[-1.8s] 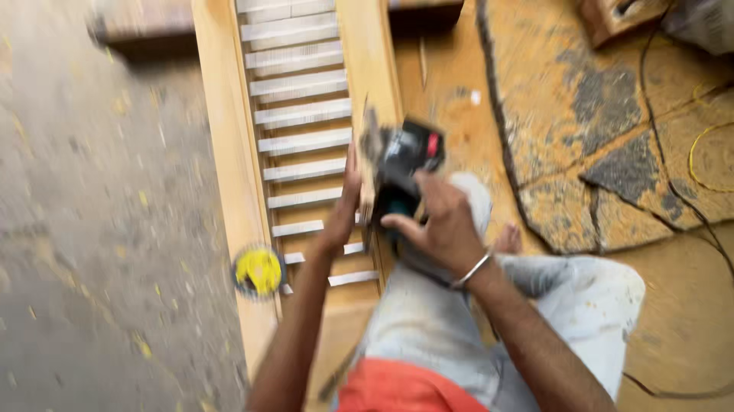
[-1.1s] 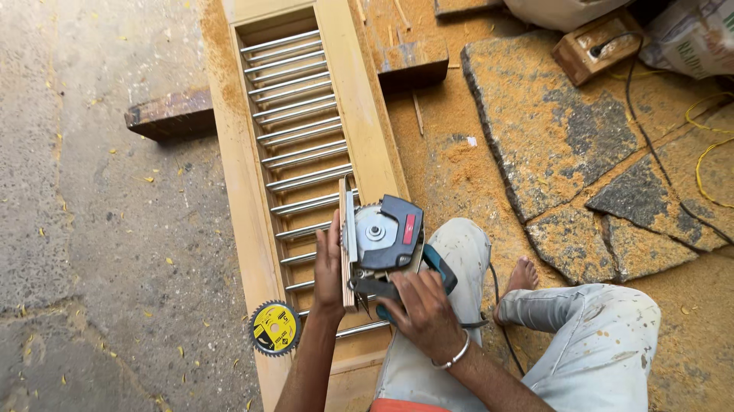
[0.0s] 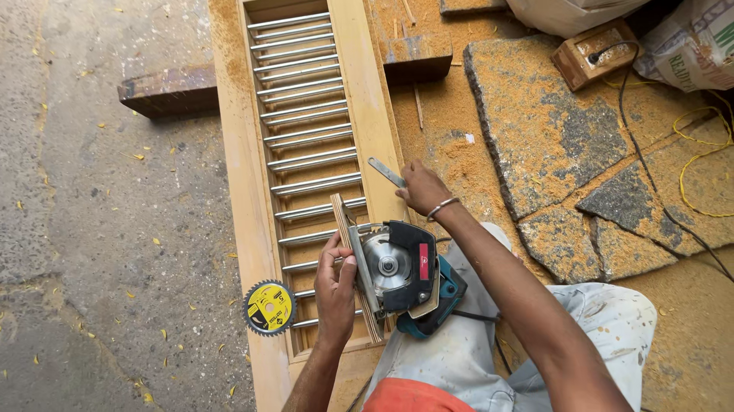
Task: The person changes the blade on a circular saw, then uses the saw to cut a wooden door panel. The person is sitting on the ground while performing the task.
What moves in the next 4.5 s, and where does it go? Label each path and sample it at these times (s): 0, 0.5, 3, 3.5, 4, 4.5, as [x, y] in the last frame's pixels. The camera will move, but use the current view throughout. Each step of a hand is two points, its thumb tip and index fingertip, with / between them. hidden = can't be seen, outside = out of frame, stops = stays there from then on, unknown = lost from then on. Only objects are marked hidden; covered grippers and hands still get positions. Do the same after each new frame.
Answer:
black and teal circular saw: [401, 272] [392, 269] [353, 221] [383, 278] [388, 289] [382, 279]
black-headed key: hidden hidden outside outside outside [326, 375]
left hand: [348, 257]/[352, 253] [348, 261]/[349, 259] outside unknown
right hand: [393, 187]/[402, 172] [381, 301]/[393, 269] [353, 220]/[361, 209] [377, 253]/[385, 246] [384, 256]/[393, 253] [402, 253]/[398, 248]

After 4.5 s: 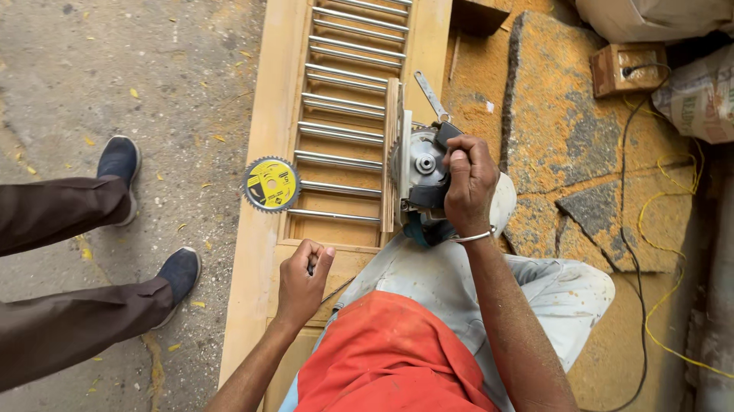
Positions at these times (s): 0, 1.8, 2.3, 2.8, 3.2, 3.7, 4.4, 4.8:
black and teal circular saw: [424, 172] hidden hidden hidden [429, 183] [408, 164] [409, 155] [408, 157]
black-headed key: [311, 267] outside outside hidden hidden hidden hidden hidden
worn silver saw blade: [421, 164] hidden hidden hidden [430, 170] [406, 159] stops
left hand: [332, 249]/[323, 260] outside outside outside [355, 115]/[348, 111] [371, 149]/[370, 148] [375, 141]/[376, 149] [376, 141]/[377, 147]

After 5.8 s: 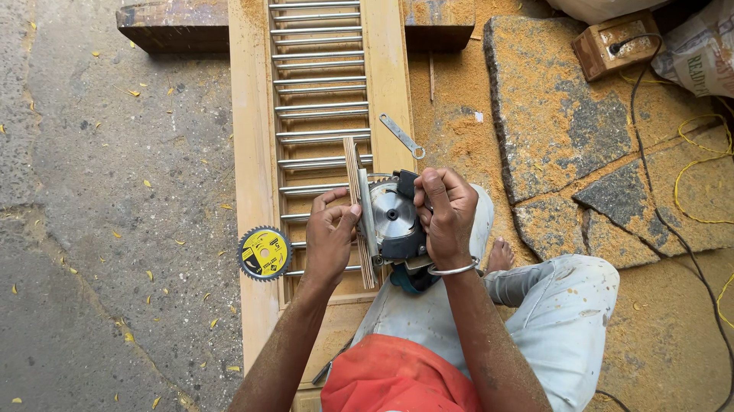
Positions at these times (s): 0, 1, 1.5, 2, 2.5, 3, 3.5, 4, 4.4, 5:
worn silver saw blade: [391, 214] [379, 208] [310, 224] [256, 175] stops
saw blade with yellow label: [265, 253] [265, 253] [265, 253] [265, 253] [251, 242] [259, 240] [270, 237] [275, 212] [358, 202] [368, 204]
round metal flange washer: hidden hidden hidden [427, 218] [460, 270] [489, 315] [476, 334] [475, 323] [471, 334] [457, 334]
left hand: [357, 208]/[363, 218] [345, 210]/[356, 217] [281, 236]/[291, 244] [238, 190]/[228, 179] [262, 242]/[228, 237] [258, 255]/[237, 249] [295, 265]/[269, 242] [213, 225]/[224, 222] [289, 220]/[297, 224] [291, 222]/[299, 228]
right hand: [428, 172]/[419, 186] [412, 207]/[418, 186] [410, 206]/[422, 186] [446, 189]/[420, 201] [440, 199]/[443, 213] [465, 314]/[474, 308] [452, 334]/[462, 331] [452, 315]/[460, 331] [444, 323]/[456, 341] [432, 324]/[446, 343]

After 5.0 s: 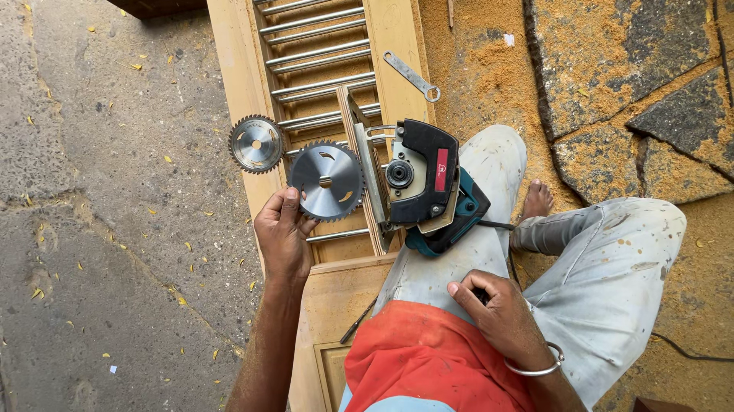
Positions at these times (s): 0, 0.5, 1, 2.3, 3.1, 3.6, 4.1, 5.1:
saw blade with yellow label: [326, 182] [326, 185] [340, 184] [390, 172] stops
round metal flange washer: [479, 295] [475, 294] [495, 295] [488, 314] [495, 298] [499, 289] [485, 287] [456, 274]
small blade bolt: hidden hidden hidden [488, 313] hidden hidden hidden [502, 286]
left hand: [291, 191]/[301, 195] [295, 194]/[308, 196] [305, 194]/[318, 195] [359, 185]/[356, 205] [357, 181]/[354, 197] [354, 175]/[354, 190] [422, 272]/[417, 276] [453, 277]/[451, 274]
right hand: [451, 286]/[468, 304] [446, 286]/[462, 302] [468, 281]/[481, 286] [459, 323]/[478, 313] [476, 283]/[481, 308] [477, 280]/[489, 298] [485, 293]/[471, 286] [482, 286]/[485, 281]

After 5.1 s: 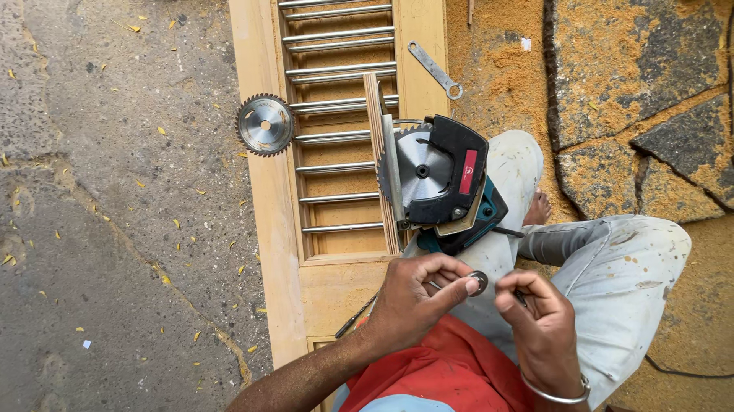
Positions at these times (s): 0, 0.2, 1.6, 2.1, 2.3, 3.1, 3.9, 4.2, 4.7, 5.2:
round metal flange washer: [476, 283] [475, 283] [420, 171] stops
small blade bolt: [520, 298] hidden hidden hidden hidden hidden hidden hidden hidden [421, 172]
left hand: [474, 286]/[469, 281] [469, 283]/[470, 279] [372, 186]/[375, 175] stops
right hand: [499, 296]/[501, 291] [470, 304]/[485, 269] [421, 186]/[418, 158] [433, 179]/[411, 162] [416, 182]/[424, 152] [418, 185]/[422, 156] [423, 181]/[414, 168] [421, 178]/[418, 152] [457, 174]/[449, 157] [425, 175]/[423, 164]

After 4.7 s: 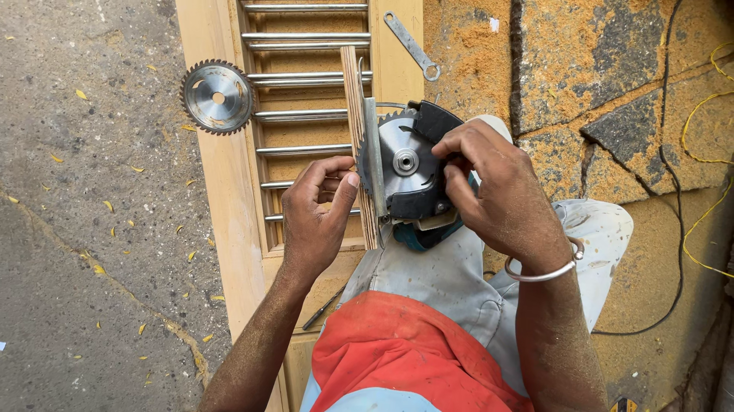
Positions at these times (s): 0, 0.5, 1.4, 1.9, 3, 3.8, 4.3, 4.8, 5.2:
black and teal circular saw: [419, 173] [418, 175] [403, 149] stops
saw blade with yellow label: [403, 159] [400, 157] [386, 129] [381, 121] stops
left hand: [356, 176]/[351, 163] [356, 177]/[351, 163] [347, 122]/[349, 129] [351, 114]/[351, 121] [350, 115]/[351, 122] [349, 119]/[350, 125] stops
right hand: [446, 169]/[439, 151] [412, 168]/[410, 157] [400, 156]/[409, 149] [414, 152]/[400, 149] [400, 150]/[410, 134] [406, 160]/[402, 150] [401, 155]/[407, 145] [405, 159]/[401, 154] [409, 162]/[402, 154]

